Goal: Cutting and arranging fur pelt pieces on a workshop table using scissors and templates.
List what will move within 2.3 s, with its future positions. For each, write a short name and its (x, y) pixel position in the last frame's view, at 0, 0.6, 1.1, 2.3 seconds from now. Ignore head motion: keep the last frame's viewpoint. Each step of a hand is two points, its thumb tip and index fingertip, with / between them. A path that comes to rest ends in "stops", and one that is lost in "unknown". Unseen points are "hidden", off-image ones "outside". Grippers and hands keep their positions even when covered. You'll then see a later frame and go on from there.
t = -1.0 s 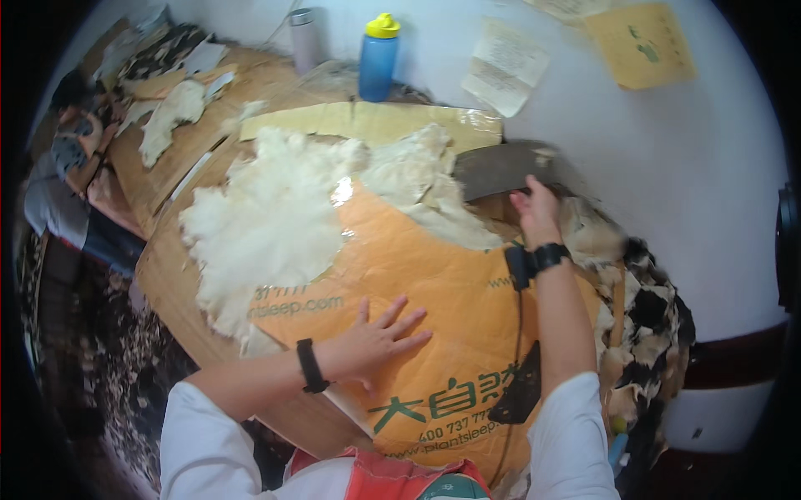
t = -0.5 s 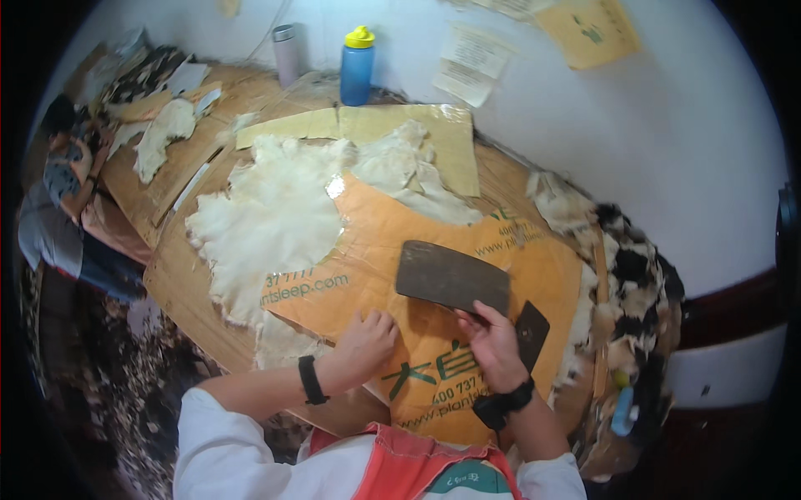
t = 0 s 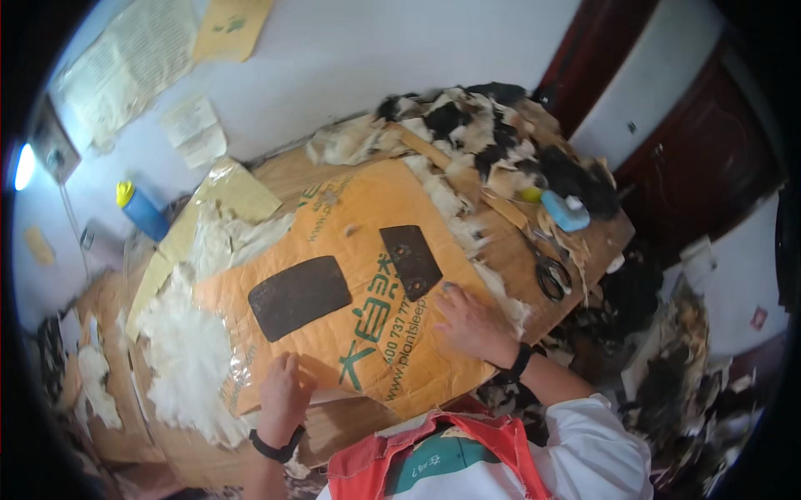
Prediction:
left hand: (316, 384)/(300, 358) (426, 385)/(426, 345) (508, 343)/(494, 327) (485, 329)/(474, 300)
right hand: (439, 328)/(440, 303) (534, 351)/(538, 340) (516, 368)/(519, 358) (545, 248)/(540, 238)

